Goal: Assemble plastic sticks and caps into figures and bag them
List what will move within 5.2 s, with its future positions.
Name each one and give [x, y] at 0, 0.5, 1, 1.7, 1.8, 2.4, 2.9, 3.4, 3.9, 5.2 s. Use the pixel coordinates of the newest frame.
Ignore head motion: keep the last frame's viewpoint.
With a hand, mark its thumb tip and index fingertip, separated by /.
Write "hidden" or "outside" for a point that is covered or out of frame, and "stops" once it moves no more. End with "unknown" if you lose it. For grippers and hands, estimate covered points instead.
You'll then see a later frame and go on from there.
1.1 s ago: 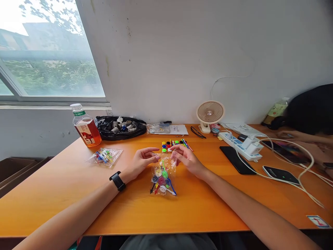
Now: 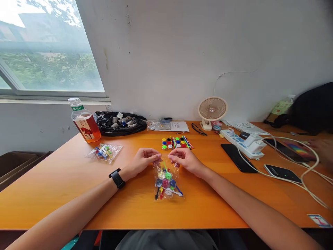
clear bag of colorful plastic parts: [167, 181] [167, 176] [165, 174] [165, 171] [166, 171] [165, 176] [164, 180] [153, 156] [119, 146] [119, 146]
left hand: [163, 155]/[162, 159] [160, 154]/[161, 153] [161, 154]/[161, 149] [160, 153]/[160, 156] [159, 152]/[160, 152] [163, 157]/[164, 155] [164, 158]/[161, 163] [151, 141]/[148, 146] [143, 151]/[146, 149] [160, 153]/[164, 147]
right hand: [168, 157]/[169, 158] [171, 154]/[169, 153] [170, 154]/[170, 152] [173, 152]/[173, 151] [174, 152]/[172, 150] [171, 154]/[168, 152] [167, 159]/[169, 165] [174, 149]/[170, 149] [169, 161]/[169, 166] [177, 147]/[176, 149]

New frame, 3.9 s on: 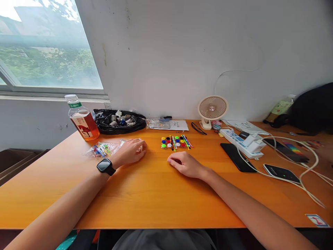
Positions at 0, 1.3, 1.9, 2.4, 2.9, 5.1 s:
green plastic cap: [163, 146] [163, 146] [165, 158] stops
green plastic arrow stick: hidden [169, 147] [161, 158] [165, 158] stops
left hand: [142, 149]/[145, 148] [159, 152]/[163, 146] [164, 160]/[167, 157] [164, 159]/[166, 159] stops
right hand: [168, 160]/[168, 165] [176, 146]/[175, 148] [171, 154]/[167, 157] [172, 156]/[169, 159] [173, 158]/[171, 163] unknown

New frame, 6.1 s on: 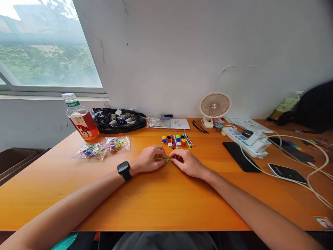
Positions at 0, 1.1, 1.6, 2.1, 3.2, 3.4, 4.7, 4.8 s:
left hand: [166, 160]/[165, 162] [158, 150]/[157, 153] stops
right hand: [172, 159]/[169, 161] [178, 153]/[175, 149] [178, 154]/[177, 152] [180, 152]/[182, 155] [177, 155]/[176, 152] [176, 155]/[178, 154] [180, 153]/[176, 151] [181, 151]/[177, 150]

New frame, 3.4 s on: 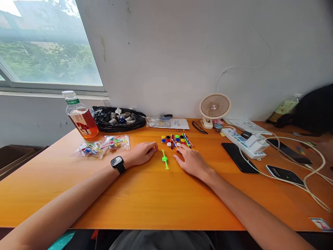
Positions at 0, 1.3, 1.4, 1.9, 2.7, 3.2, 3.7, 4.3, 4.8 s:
green plastic cap: [164, 159] [164, 159] [164, 159] [164, 159] [164, 159] [164, 159] [151, 148] [150, 149] hidden
green plastic arrow stick: [165, 159] [165, 159] [165, 159] [165, 159] [165, 159] [166, 160] [151, 148] stops
white plastic cap: [169, 144] [169, 144] [169, 144] [169, 144] [169, 153] [172, 160] [168, 164] [166, 162] [164, 161]
white plastic arrow stick: [174, 144] [175, 145] [175, 145] [175, 144] [174, 150] [173, 157] [164, 161] [173, 146] [171, 151]
left hand: [155, 150]/[157, 151] [156, 149]/[157, 151] [155, 149]/[157, 151] [155, 150]/[157, 151] [155, 150]/[158, 151] [165, 161]/[167, 159] [152, 150]/[156, 151] [169, 170]/[171, 167] [167, 167]/[167, 161]
right hand: [175, 155]/[177, 154] [179, 153]/[175, 151] [181, 151]/[176, 150] [183, 145]/[177, 144] [183, 148]/[178, 149] [180, 152]/[177, 156] [172, 162]/[170, 164] [179, 150]/[176, 151] [179, 150]/[176, 153]

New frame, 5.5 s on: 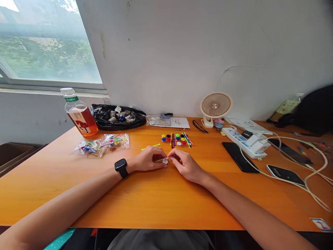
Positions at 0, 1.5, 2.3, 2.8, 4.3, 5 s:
left hand: [168, 166]/[167, 162] [167, 161]/[166, 162] [170, 161]/[167, 164] [169, 162]/[167, 165] [168, 166]/[165, 161] [162, 145]/[162, 145]
right hand: [171, 157]/[169, 160] [168, 160]/[169, 163] [167, 160]/[169, 160] [168, 161]/[168, 160] [168, 162]/[167, 161] [175, 146]/[174, 152]

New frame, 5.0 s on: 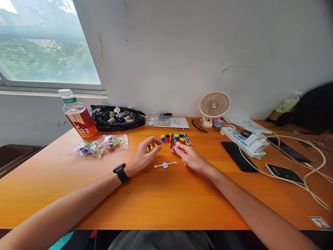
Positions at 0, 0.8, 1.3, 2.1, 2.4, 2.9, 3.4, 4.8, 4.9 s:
white plastic arrow stick: [165, 165] [165, 165] [165, 165] [165, 165] [165, 165] [165, 165] [165, 165] [164, 157] [165, 156]
red plastic arrow stick: hidden [172, 141] [172, 141] [175, 150] [176, 153] [176, 156] [174, 149] hidden hidden
left hand: [161, 145]/[161, 146] [156, 143]/[156, 145] [156, 143]/[156, 145] [156, 143]/[156, 146] [155, 141]/[156, 147] [156, 141]/[157, 147] [156, 142]/[156, 148] [166, 159]/[166, 160] [165, 157]/[164, 158]
right hand: [174, 146]/[173, 152] [177, 153]/[171, 148] [176, 154]/[171, 150] [179, 152]/[172, 146] [178, 152]/[173, 150] [177, 151]/[176, 153] [177, 148]/[177, 150] [175, 151]/[172, 146] [175, 151]/[172, 146]

